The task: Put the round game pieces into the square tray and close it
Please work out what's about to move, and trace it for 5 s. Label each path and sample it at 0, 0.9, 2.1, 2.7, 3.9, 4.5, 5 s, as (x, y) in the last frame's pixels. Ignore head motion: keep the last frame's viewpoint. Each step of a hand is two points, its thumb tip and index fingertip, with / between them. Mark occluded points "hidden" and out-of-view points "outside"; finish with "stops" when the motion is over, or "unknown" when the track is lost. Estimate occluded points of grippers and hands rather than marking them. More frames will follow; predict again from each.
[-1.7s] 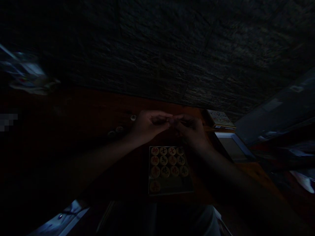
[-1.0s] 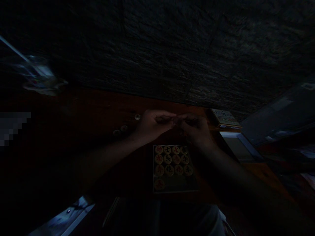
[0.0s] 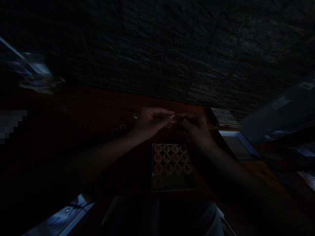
left hand: (178, 118)/(175, 115) (179, 124)/(177, 114) (179, 126)/(178, 117) (177, 117)/(175, 114) (179, 125)/(178, 116) (178, 117)/(177, 113) (178, 117)/(177, 112)

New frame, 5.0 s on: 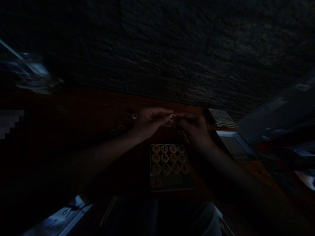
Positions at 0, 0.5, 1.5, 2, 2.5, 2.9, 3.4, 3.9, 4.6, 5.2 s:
left hand: (176, 117)/(175, 113) (177, 124)/(175, 117) (174, 113)/(172, 115) (177, 116)/(176, 121) (177, 115)/(174, 124) (177, 117)/(173, 125) (177, 118)/(174, 125) (176, 116)/(174, 125) (178, 120)/(176, 124) (177, 118)/(176, 125)
right hand: (171, 117)/(170, 118) (171, 117)/(170, 122) (172, 122)/(172, 114) (173, 123)/(171, 115) (172, 124)/(169, 114) stops

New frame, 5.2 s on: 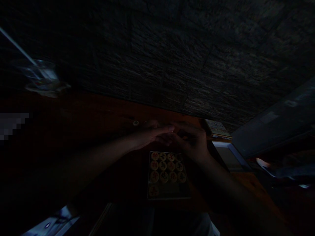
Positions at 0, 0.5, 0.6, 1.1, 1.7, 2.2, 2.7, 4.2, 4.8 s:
left hand: (176, 127)/(174, 134) (176, 128)/(175, 134) (177, 129)/(175, 134) (176, 127)/(175, 132) (177, 129)/(176, 132) (177, 128)/(176, 129) (175, 129)/(174, 120) (174, 133)/(178, 127) (172, 126)/(174, 122)
right hand: (171, 134)/(169, 124) (171, 134)/(169, 124) (172, 134)/(169, 123) (171, 133)/(170, 124) (171, 133)/(170, 123) (172, 133)/(171, 123) (172, 127)/(172, 123) (171, 129)/(176, 129) (172, 129)/(174, 125)

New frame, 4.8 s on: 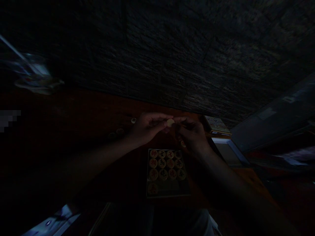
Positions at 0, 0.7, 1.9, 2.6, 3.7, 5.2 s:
round wooden game piece with red character: (170, 123) (170, 122) (171, 124) (164, 175) hidden (153, 189)
left hand: (171, 123)/(174, 118) (174, 123)/(171, 120) (174, 120)/(172, 125) (163, 109)/(166, 120) (161, 111)/(164, 119) (137, 112)/(137, 111)
right hand: (171, 126)/(173, 122) (169, 126)/(172, 121) (170, 131)/(168, 121) (171, 181)/(162, 174) (175, 183)/(160, 173) (165, 131)/(163, 127)

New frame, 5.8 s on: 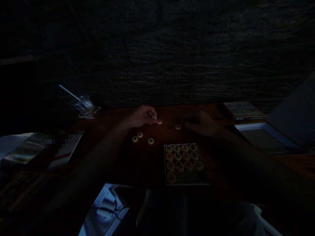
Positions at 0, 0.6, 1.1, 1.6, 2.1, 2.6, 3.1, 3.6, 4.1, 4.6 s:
round wooden game piece with black character: (154, 119) (178, 121) (178, 117) stops
left hand: (158, 122)/(158, 119) (181, 123)/(179, 117) (179, 118)/(178, 113) (181, 126)/(181, 117) (180, 118)/(178, 116) (180, 118)/(182, 116) (179, 117)/(178, 115) (183, 123)/(181, 118) stops
right hand: (182, 124)/(178, 121) (175, 119)/(177, 124) (176, 117)/(176, 118) (174, 118)/(179, 123) (175, 123)/(175, 119) (175, 120)/(179, 120) (175, 118)/(176, 119) stops

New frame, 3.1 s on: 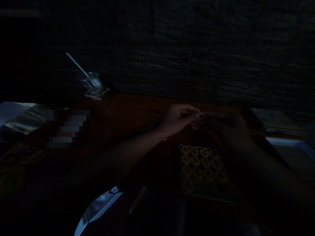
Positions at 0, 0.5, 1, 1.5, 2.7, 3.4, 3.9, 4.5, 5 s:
left hand: (202, 115)/(201, 113) (207, 124)/(205, 117) (206, 120)/(204, 115) (207, 122)/(204, 114) (207, 119)/(205, 114) (206, 119)/(204, 114) (207, 116)/(204, 113) (208, 122)/(206, 112) (207, 117)/(204, 110)

